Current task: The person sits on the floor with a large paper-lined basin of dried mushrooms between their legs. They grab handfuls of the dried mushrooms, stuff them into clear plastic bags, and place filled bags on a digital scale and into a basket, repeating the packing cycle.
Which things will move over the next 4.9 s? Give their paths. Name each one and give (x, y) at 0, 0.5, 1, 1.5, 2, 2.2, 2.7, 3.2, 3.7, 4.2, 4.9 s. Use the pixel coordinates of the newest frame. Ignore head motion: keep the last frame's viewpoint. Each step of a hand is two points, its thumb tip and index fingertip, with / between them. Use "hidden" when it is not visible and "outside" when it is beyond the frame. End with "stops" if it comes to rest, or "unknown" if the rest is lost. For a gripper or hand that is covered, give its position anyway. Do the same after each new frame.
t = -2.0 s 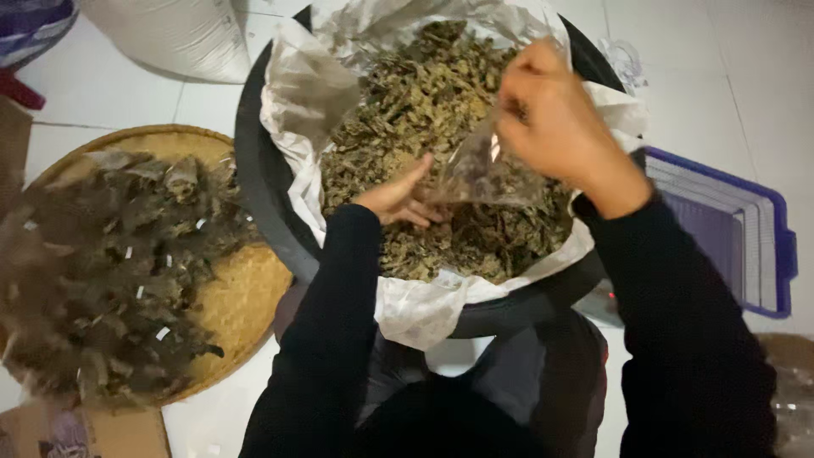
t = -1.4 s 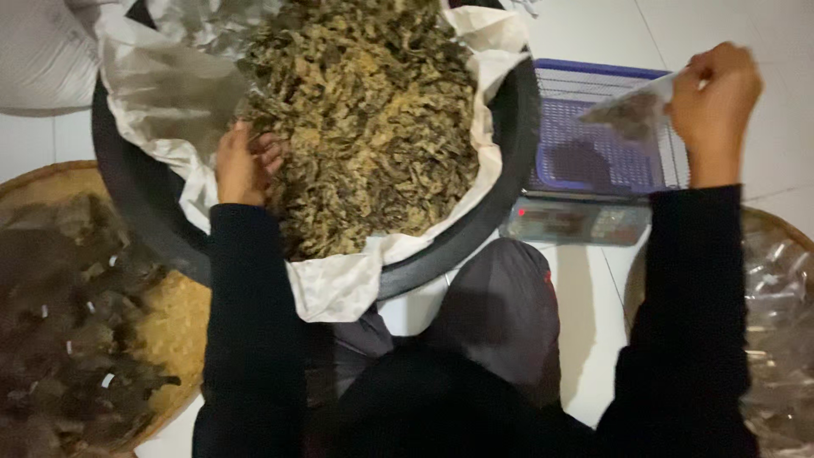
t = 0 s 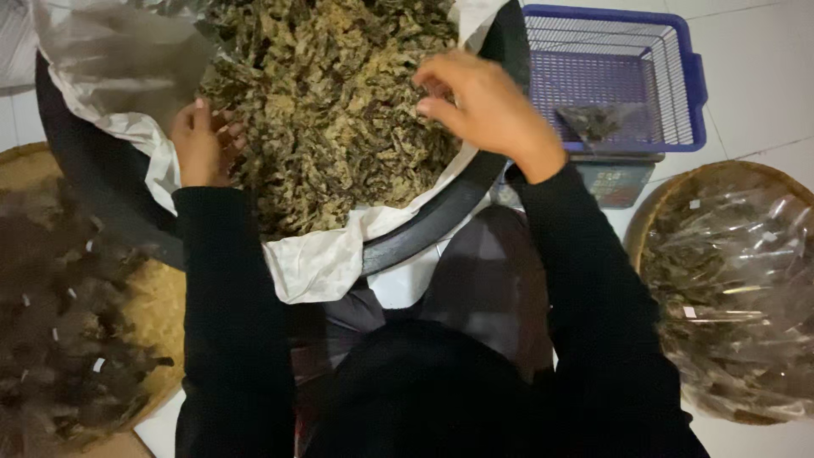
clear plastic bag of dried mushrooms: (598, 123) (598, 123) (597, 113) (614, 117) (748, 261) (730, 277) (728, 269) hidden hidden hidden hidden
left hand: (201, 103)/(209, 104) (207, 101)/(212, 104) (222, 105)/(219, 104) (217, 111)/(211, 107) (225, 113)/(215, 112) (231, 118)/(221, 114) (239, 123)/(227, 116) (189, 116)/(185, 106) (232, 403)/(200, 406) (285, 427)/(256, 423) (261, 431)/(257, 435)
right hand: (420, 106)/(422, 81) (340, 176)/(336, 154) (587, 145)/(594, 134) (649, 123)/(651, 121) outside (768, 302)/(769, 302) (711, 303)/(732, 303) (742, 264)/(768, 250) (351, 94)/(342, 78) (354, 98)/(354, 93) (349, 96)/(348, 92)

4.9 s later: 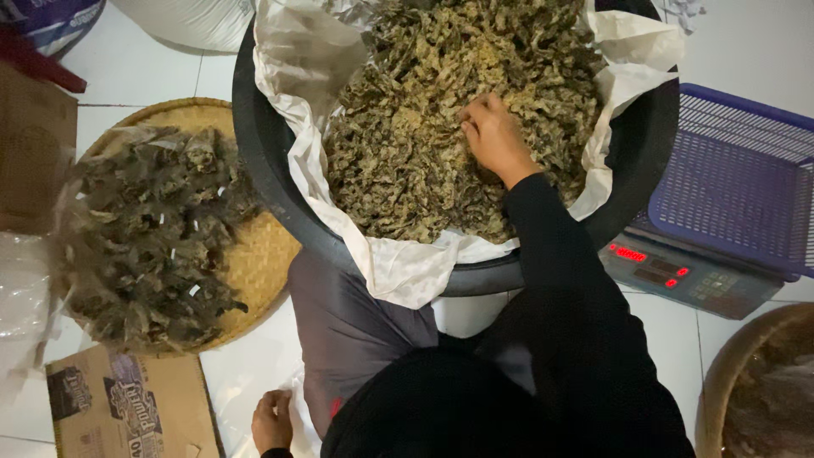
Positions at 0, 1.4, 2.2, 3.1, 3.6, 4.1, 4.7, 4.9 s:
clear plastic bag with small white label: (293, 405) (436, 135) (442, 128) (436, 147) (366, 119) (421, 94) (417, 106) (397, 111)
left hand: (286, 389)/(281, 391) (410, 101)/(409, 94) (428, 115)/(403, 122) (436, 126)/(427, 117) (454, 140)/(465, 107) (439, 134)/(427, 114) (420, 142)/(412, 136) (424, 149)/(415, 141)
right hand: (466, 122)/(466, 119) (501, 57)/(494, 61) (485, 59)/(482, 57) (463, 136)/(437, 126) (442, 150)/(428, 137) (447, 148)/(439, 132) (418, 162)/(416, 134) (414, 163)/(409, 134)

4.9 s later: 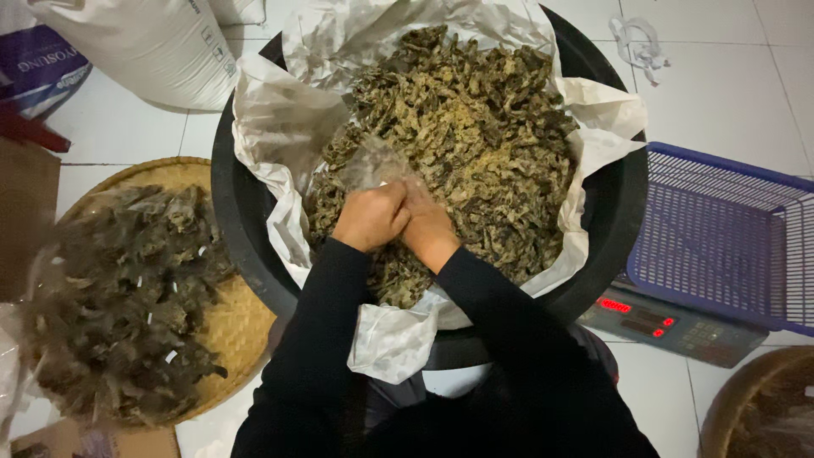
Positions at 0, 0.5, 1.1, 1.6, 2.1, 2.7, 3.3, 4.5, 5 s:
clear plastic bag with small white label: (379, 168) (338, 166) (345, 184) (378, 200) (397, 202) (364, 179) (325, 169) (320, 165) (335, 164)
left hand: (406, 207)/(397, 199) (252, 149)/(282, 141) (275, 148)/(327, 150) (312, 147)/(350, 142) (356, 154)/(371, 133) (329, 141)/(334, 142) (244, 162)/(292, 144) (240, 164)/(284, 140) (246, 156)/(291, 135)
right hand: (399, 214)/(392, 186) (387, 201)/(367, 172) (379, 228)/(351, 199) (379, 213)/(359, 176) (382, 202)/(362, 167) (399, 214)/(368, 198) (441, 152)/(428, 132) (409, 228)/(379, 220) (389, 244)/(382, 232)

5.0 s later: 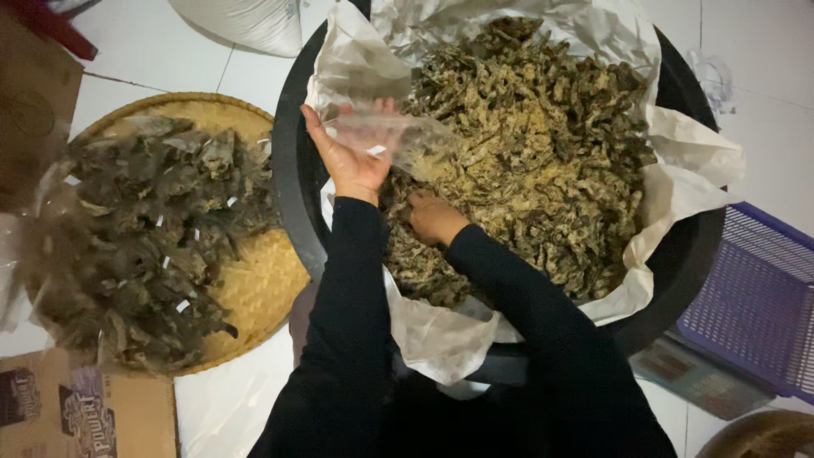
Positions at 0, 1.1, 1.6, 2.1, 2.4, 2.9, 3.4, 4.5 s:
clear plastic bag with small white label: (388, 140) (397, 133) (388, 134) (392, 132) (399, 132) (464, 122) (487, 143) (429, 87)
left hand: (303, 112)/(347, 98) (322, 113)/(363, 108) (295, 119)/(342, 104) (297, 122)/(346, 102) (302, 120)/(348, 100) (375, 108)/(391, 67) (406, 103)/(449, 96) (346, 99)/(372, 78)
right hand: (414, 231)/(408, 216) (471, 146)/(450, 121) (447, 196)/(432, 186) (512, 155)/(509, 145) (483, 156)/(479, 140) (536, 157)/(526, 105) (579, 175)/(547, 124) (436, 227)/(420, 211)

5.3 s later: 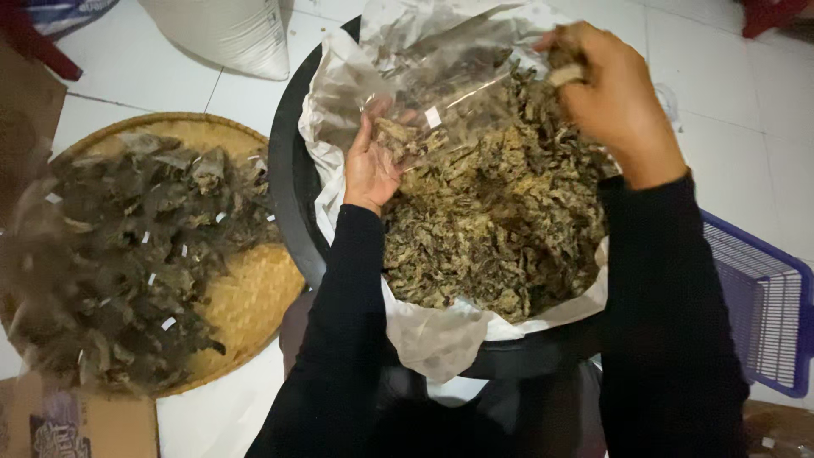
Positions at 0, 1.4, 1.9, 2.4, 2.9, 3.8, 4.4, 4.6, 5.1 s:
clear plastic bag with small white label: (445, 104) (446, 114) (451, 125) (413, 115) (424, 112) (427, 114) (444, 111) (457, 140) (454, 170)
handful of dried mushrooms: (563, 59) (506, 89) hidden hidden hidden hidden hidden hidden hidden
left hand: (362, 117)/(388, 99) (374, 118)/(404, 100) (384, 119)/(413, 107) (335, 114)/(362, 92) (341, 113)/(368, 92) (343, 116)/(370, 97) (354, 113)/(382, 101) (377, 119)/(392, 111) (403, 131)/(426, 129)
right hand: (558, 79)/(542, 56) (497, 112)/(501, 82) (499, 119)/(473, 86) (476, 144)/(469, 125) (450, 258)/(426, 232) (455, 251)/(438, 237) (590, 142)/(601, 140) (571, 149)/(580, 147) (491, 187)/(477, 169)

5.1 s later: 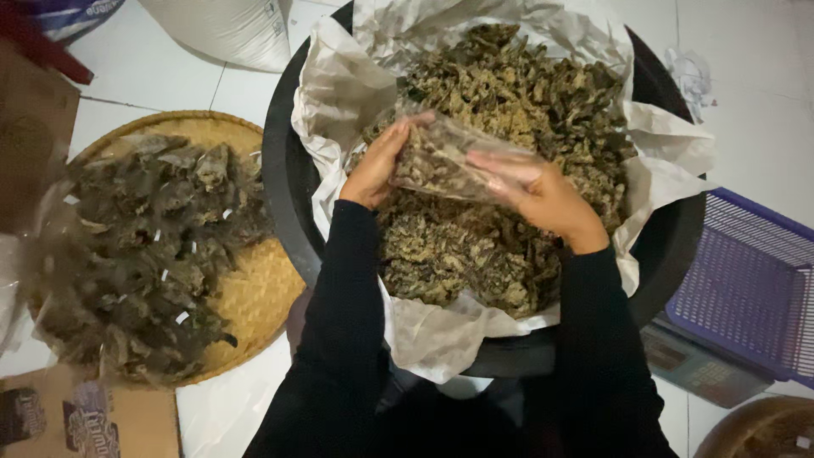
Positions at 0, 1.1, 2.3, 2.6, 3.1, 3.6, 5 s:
clear plastic bag with small white label: (455, 159) (440, 111) (453, 125) (408, 95) (401, 96) (396, 97) (369, 92)
left hand: (402, 120)/(427, 116) (349, 108)/(374, 91) (369, 110)/(399, 102) (335, 105)/(368, 88) (324, 112)/(352, 89) (318, 112)/(343, 89) (301, 120)/(318, 94)
right hand: (493, 176)/(478, 157) (435, 212)/(433, 208) (555, 110)/(543, 103) (446, 161)/(446, 142) (464, 156)/(452, 130) (386, 229)/(390, 206) (399, 196)/(391, 179)

